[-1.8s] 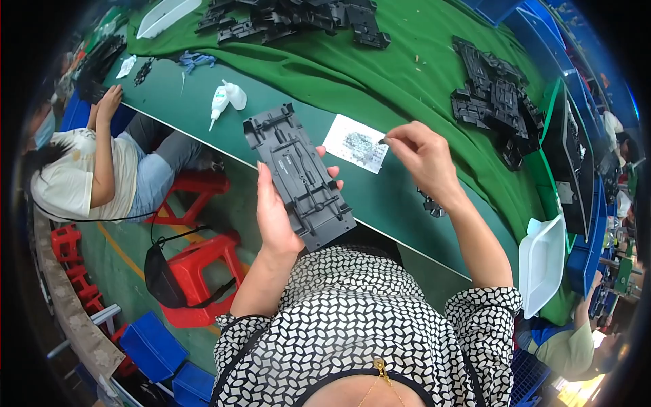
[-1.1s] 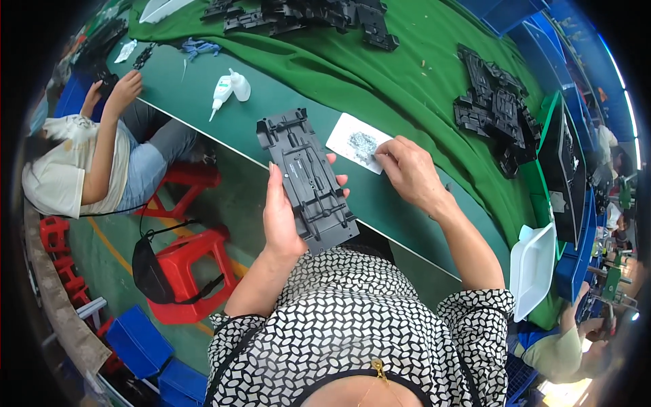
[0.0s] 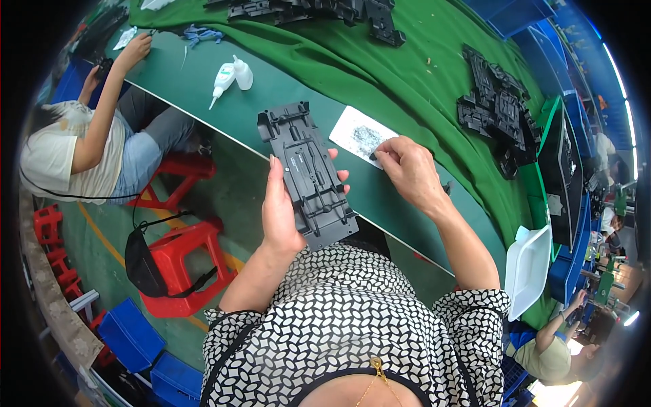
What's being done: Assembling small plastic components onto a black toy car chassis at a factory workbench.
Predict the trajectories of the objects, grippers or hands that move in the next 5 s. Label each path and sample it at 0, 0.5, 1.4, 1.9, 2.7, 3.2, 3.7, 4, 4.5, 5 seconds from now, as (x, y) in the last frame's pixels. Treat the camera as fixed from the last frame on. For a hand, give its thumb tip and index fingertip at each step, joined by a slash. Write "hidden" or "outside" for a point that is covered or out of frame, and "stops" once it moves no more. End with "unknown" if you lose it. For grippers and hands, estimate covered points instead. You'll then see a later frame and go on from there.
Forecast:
black toy car chassis: hidden (308, 174) (311, 173) (313, 172) (303, 167) (329, 155) (355, 143) (358, 145) (366, 148) (370, 148)
small black plastic piece: (373, 157) (372, 157) hidden hidden (391, 166) (396, 185) (364, 222) (362, 227) (364, 232) (364, 234)
right hand: (383, 154)/(383, 150) (388, 162)/(380, 157) (374, 147)/(372, 147) (388, 156)/(386, 152) (398, 161)/(403, 166) (406, 185)/(403, 184) (376, 229)/(377, 218) (377, 234)/(374, 222) (380, 233)/(377, 227) (383, 241)/(375, 227)

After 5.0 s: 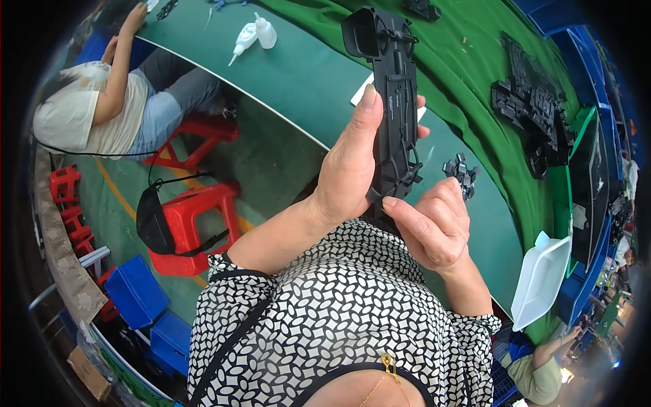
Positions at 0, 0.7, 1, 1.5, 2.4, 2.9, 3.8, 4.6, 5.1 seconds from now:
black toy car chassis: (394, 112) (374, 95) (378, 100) (379, 99) (364, 119) (369, 127) (365, 120) (377, 110) (370, 116)
small black plastic piece: (377, 206) (377, 192) (375, 192) (372, 191) hidden hidden hidden hidden hidden
left hand: (356, 88)/(412, 91) (356, 117)/(377, 69) (358, 125)/(378, 72) (353, 124)/(375, 71) (323, 84)/(388, 81) (331, 83)/(393, 88) (334, 75)/(392, 83) (339, 70)/(395, 79) (335, 85)/(391, 88)
right hand: (398, 217)/(391, 198) (393, 197)/(382, 210) (388, 193)/(380, 210) (385, 193)/(377, 208) (413, 186)/(415, 177) (413, 180)/(408, 180) (409, 174)/(408, 171) (445, 165)/(446, 167) (384, 201)/(390, 189)

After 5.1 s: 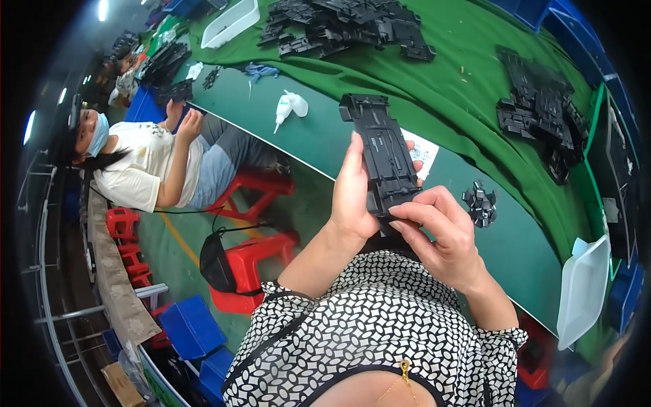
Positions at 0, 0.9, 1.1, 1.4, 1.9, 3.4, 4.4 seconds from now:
black toy car chassis: (384, 158) (366, 128) (348, 71) (345, 9) (323, 3) hidden hidden
left hand: (352, 137)/(397, 130) (337, 108)/(381, 101) (315, 50)/(355, 42) outside outside/(305, 2) (504, 315)/(559, 275) (307, 108)/(293, 102)
right hand: (400, 224)/(400, 212) (489, 218)/(489, 213) (510, 246)/(510, 246) (499, 254)/(502, 253) (497, 255)/(500, 253) (507, 257)/(508, 252) (503, 255)/(504, 249)

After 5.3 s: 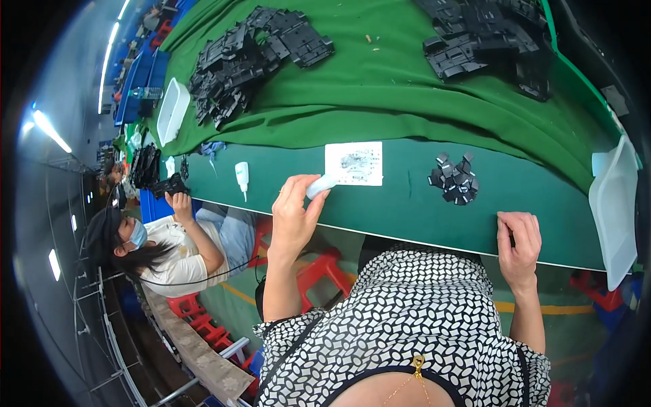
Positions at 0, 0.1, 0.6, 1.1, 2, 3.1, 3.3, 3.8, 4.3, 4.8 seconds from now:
translucent white glue bottle: (321, 185) (322, 183) (321, 181) (320, 181) (271, 155) (257, 165) stops
black toy car chassis: (486, 22) (486, 22) (486, 22) (486, 22) (486, 22) (485, 10) (487, 6) (491, 33) (362, 104) (298, 220)
left hand: (325, 195)/(316, 180) (325, 193)/(317, 179) (322, 190)/(316, 176) (324, 190)/(317, 175) (278, 160)/(272, 158) (286, 203)/(297, 187) (297, 194)/(306, 179) (328, 188)/(329, 172) (337, 180)/(327, 156) (347, 176)/(299, 181)
right hand: (506, 221)/(504, 217) (506, 221)/(505, 217) (503, 223)/(505, 218) (504, 221)/(504, 217) (504, 223)/(503, 219) (488, 51)/(483, 42) (503, 45)/(492, 27) (572, 85)/(553, 56) (463, 144)/(451, 99) (358, 278)/(349, 248)

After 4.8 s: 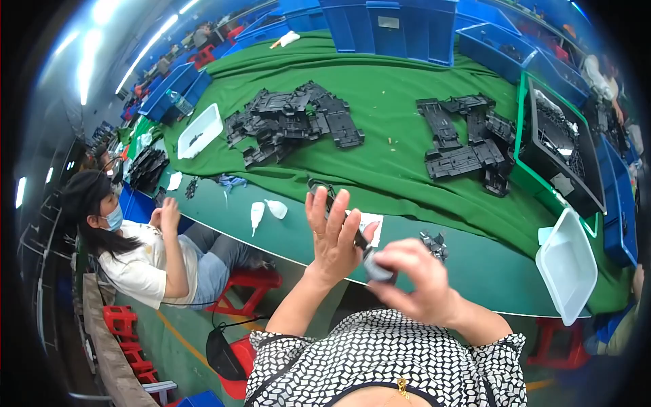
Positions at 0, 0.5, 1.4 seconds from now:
black toy car chassis: (351, 230) (309, 222) (334, 256)
left hand: (368, 225)/(356, 208) (301, 216)/(302, 193) (290, 249)/(328, 228)
right hand: (373, 288)/(382, 253) (455, 260)/(454, 251) (452, 256)/(455, 248)

